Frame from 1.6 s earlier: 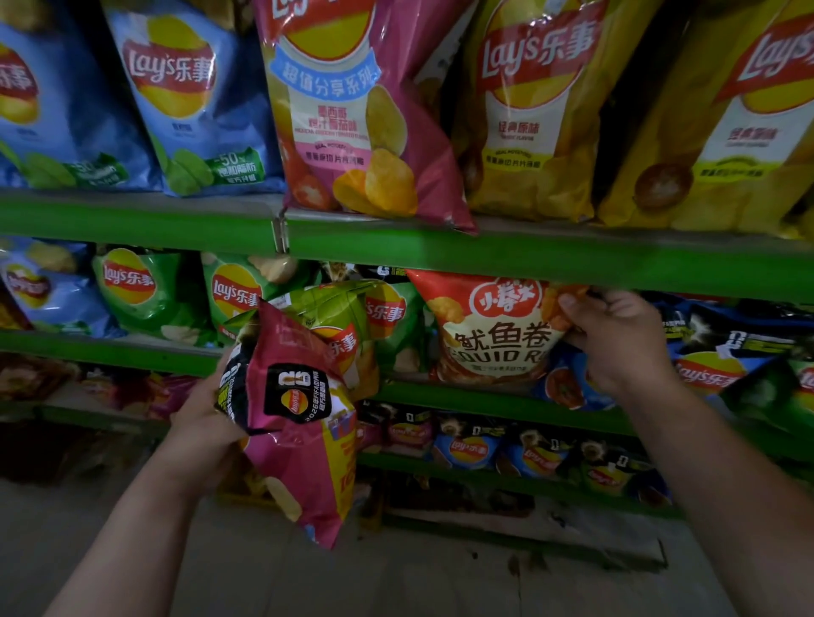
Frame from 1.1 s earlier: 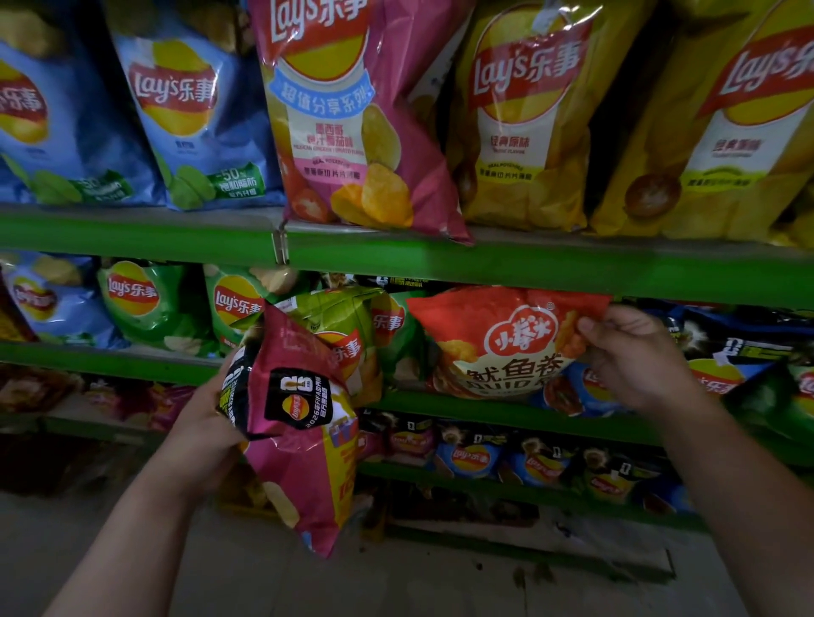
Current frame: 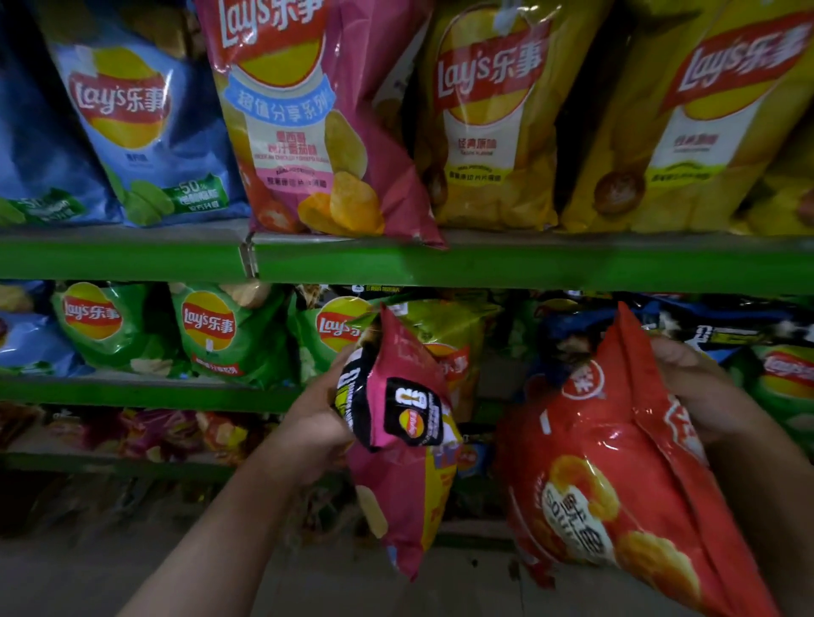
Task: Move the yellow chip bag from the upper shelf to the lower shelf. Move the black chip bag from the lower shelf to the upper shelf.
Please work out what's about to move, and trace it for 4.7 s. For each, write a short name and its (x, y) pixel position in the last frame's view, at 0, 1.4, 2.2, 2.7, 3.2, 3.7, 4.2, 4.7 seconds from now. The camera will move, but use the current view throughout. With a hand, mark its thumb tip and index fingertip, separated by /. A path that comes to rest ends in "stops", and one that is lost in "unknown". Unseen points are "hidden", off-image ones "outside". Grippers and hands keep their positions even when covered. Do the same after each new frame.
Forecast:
red squid roll snack bag: (623, 477) (231, 511) outside outside outside outside outside outside
small pink Lay's bag with black top: (401, 439) (52, 494) outside outside outside outside outside (132, 486)
left hand: (395, 434)/(387, 354) (44, 498)/(4, 475) outside outside outside outside outside (113, 506)/(122, 466)
right hand: (621, 347)/(626, 363) (271, 424)/(276, 431) (24, 463)/(16, 459) unknown

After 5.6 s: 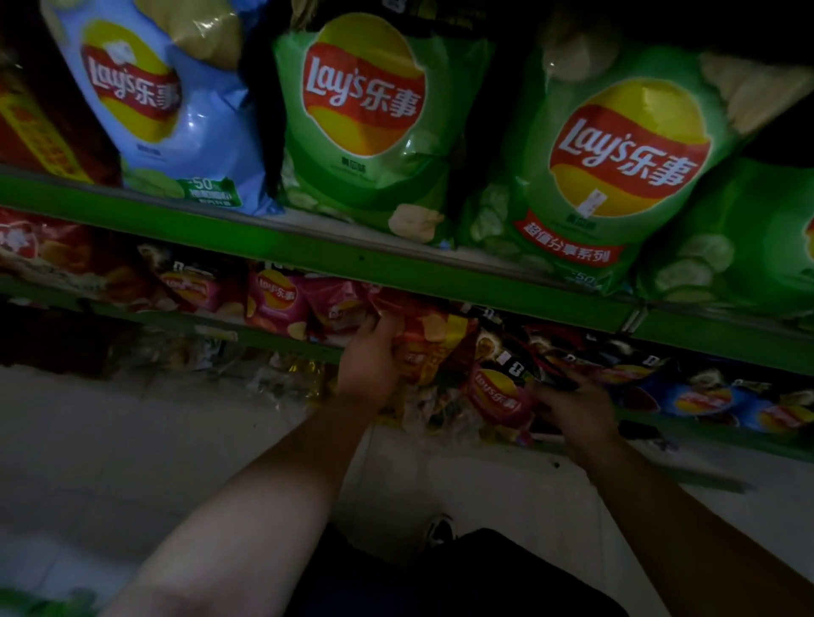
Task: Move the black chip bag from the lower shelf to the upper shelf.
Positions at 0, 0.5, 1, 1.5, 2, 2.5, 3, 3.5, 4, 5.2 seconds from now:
small pink Lay's bag with black top: (502, 382) (402, 348) (395, 327) (393, 326) hidden hidden hidden hidden hidden hidden
small red Lay's bag with yellow stripe: (422, 337) (304, 370) (269, 366) (272, 351) (146, 288) outside outside outside outside outside
left hand: (397, 346)/(398, 320) (272, 373)/(266, 353) (231, 375)/(228, 353) (229, 353)/(222, 329) (69, 279)/(24, 225) outside outside outside outside outside
right hand: (523, 383)/(536, 366) (418, 338)/(431, 323) (416, 308)/(433, 312) (417, 304)/(436, 312) (124, 323)/(185, 248) outside outside outside outside outside

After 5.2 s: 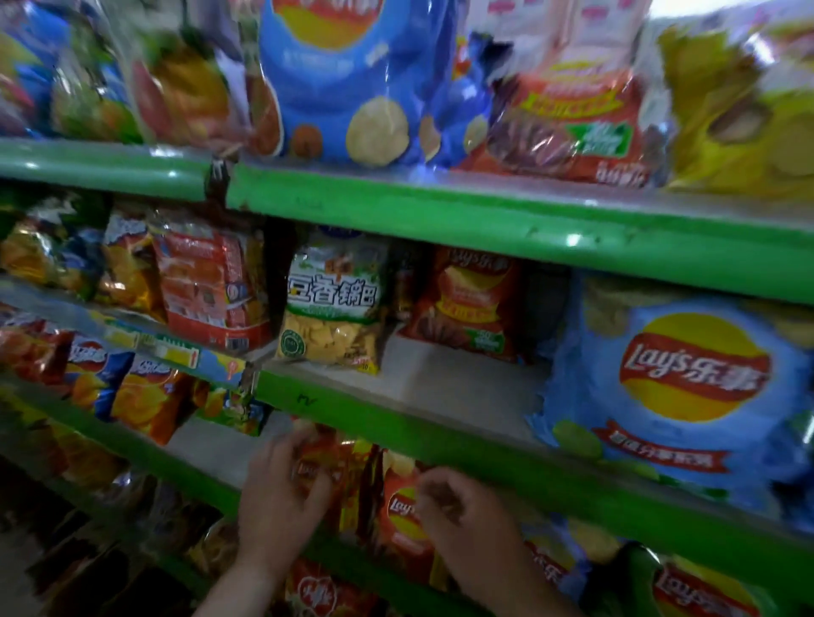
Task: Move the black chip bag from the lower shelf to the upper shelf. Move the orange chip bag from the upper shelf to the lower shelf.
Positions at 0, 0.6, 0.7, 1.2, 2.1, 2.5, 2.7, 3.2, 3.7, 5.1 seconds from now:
large orange-red Lay's bag: (566, 127) (566, 127) (566, 127) (562, 135) (637, 7) (561, 142) (483, 340) (452, 404) (468, 337) hidden
yellow classic Lay's bag: (738, 115) (738, 115) (738, 115) (755, 133) outside outside outside outside outside hidden
left hand: (326, 465)/(315, 435) (660, 43)/outside (636, 34)/outside (602, 100)/(513, 114) (676, 42)/outside (590, 254)/(506, 130) (505, 461)/(416, 342) (453, 482)/(406, 404) (470, 363)/(433, 314) outside
right hand: (414, 498)/(407, 490) outside outside (776, 92)/outside outside outside outside outside outside unknown

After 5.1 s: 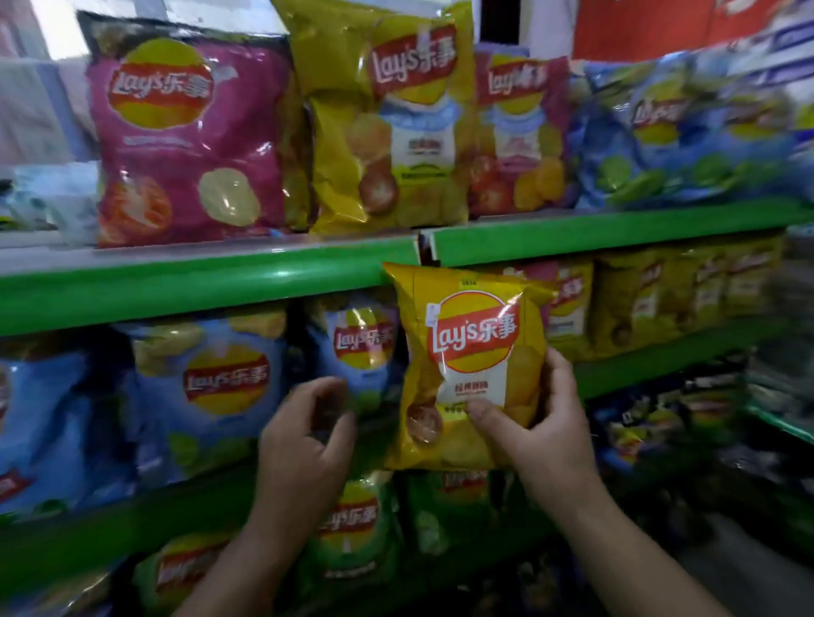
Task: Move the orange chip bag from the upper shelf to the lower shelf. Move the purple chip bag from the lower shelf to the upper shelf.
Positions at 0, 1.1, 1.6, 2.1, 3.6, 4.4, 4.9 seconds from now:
yellow classic Lay's bag: (468, 366) (682, 342) (492, 324) (493, 312) stops
large pink Lay's bag with blue ribbon: (537, 280) (546, 373) (480, 387) (289, 260) outside (207, 73) (337, 80)
large pink tomato Lay's bag with black top: (188, 137) (188, 137) (188, 137) (188, 137) (188, 137) outside (577, 116)
left hand: (351, 408)/(348, 386) (529, 399)/(445, 325) (457, 445)/(314, 345) (294, 332)/(122, 218) outside unknown
right hand: (472, 408)/(530, 337) (678, 370)/(708, 316) (482, 345)/(512, 296) (511, 325)/(536, 285) (265, 115)/(287, 67) (387, 7)/outside (623, 133)/(623, 94)

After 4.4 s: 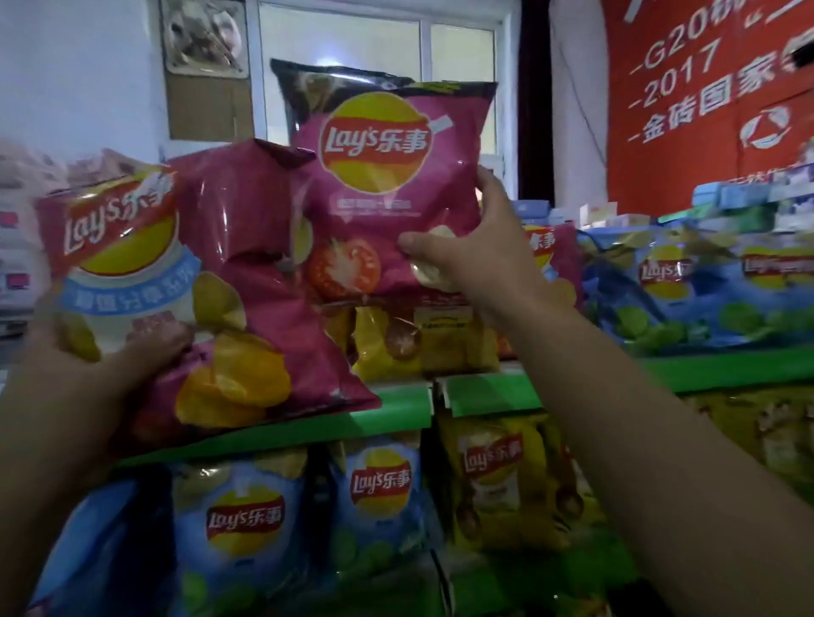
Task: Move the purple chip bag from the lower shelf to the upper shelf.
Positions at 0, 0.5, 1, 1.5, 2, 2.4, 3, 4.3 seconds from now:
large pink Lay's bag with blue ribbon: (259, 303) (346, 301) (197, 309) (104, 284) (59, 264) (135, 271) (416, 268) (393, 300)
large pink tomato Lay's bag with black top: (388, 184) (582, 279) (565, 280) (559, 278) (559, 278) (559, 278) (559, 278) (569, 271)
large yellow Lay's bag with blue ribbon: (420, 337) (420, 337) (420, 337) (402, 294) (256, 308) (271, 307) (266, 312) (266, 312)
right hand: (396, 239)/(453, 168) (618, 305)/(622, 262) (599, 301)/(644, 244) (407, 301)/(434, 237) (304, 278)/(292, 247) (296, 288)/(286, 259) (479, 241)/(480, 228) (526, 326)/(565, 260)

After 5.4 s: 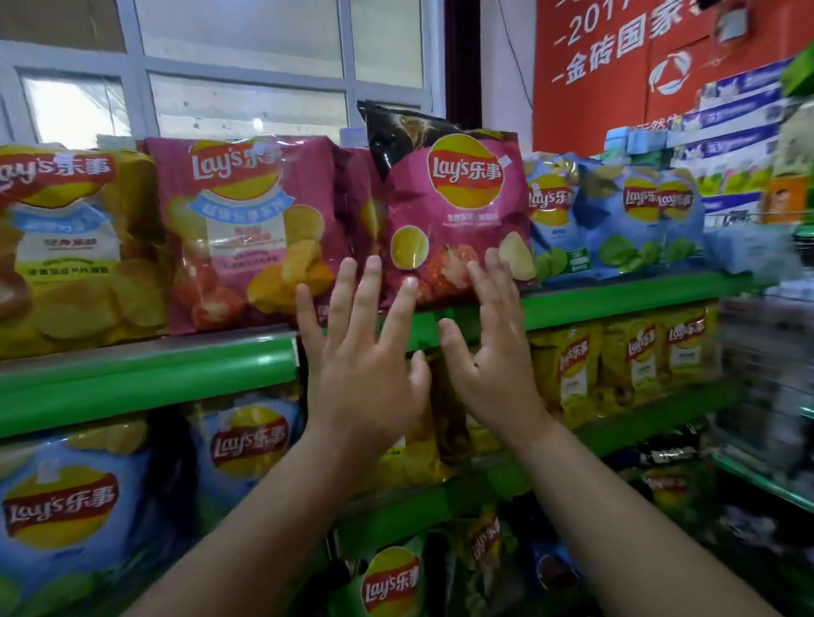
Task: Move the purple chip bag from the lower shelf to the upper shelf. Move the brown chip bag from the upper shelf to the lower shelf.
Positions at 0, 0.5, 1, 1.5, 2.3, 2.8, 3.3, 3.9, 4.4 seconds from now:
blue Lay's bag with black top: (553, 553) (553, 553) (606, 514) (606, 513) (606, 590) outside outside outside outside
small green Lay's bag with black top: hidden hidden outside outside outside outside outside (637, 581) (547, 535)
left hand: (421, 353)/(406, 280) (550, 567)/(537, 524) (596, 559)/(533, 519) (583, 528)/(500, 517) outside/(530, 595) outside outside outside outside
right hand: (443, 316)/(471, 257) (631, 562)/(633, 526) outside/(705, 592) outside/(668, 597) (598, 610)/(593, 611) outside outside/(606, 610) (665, 548)/(669, 550) (561, 506)/(553, 509)

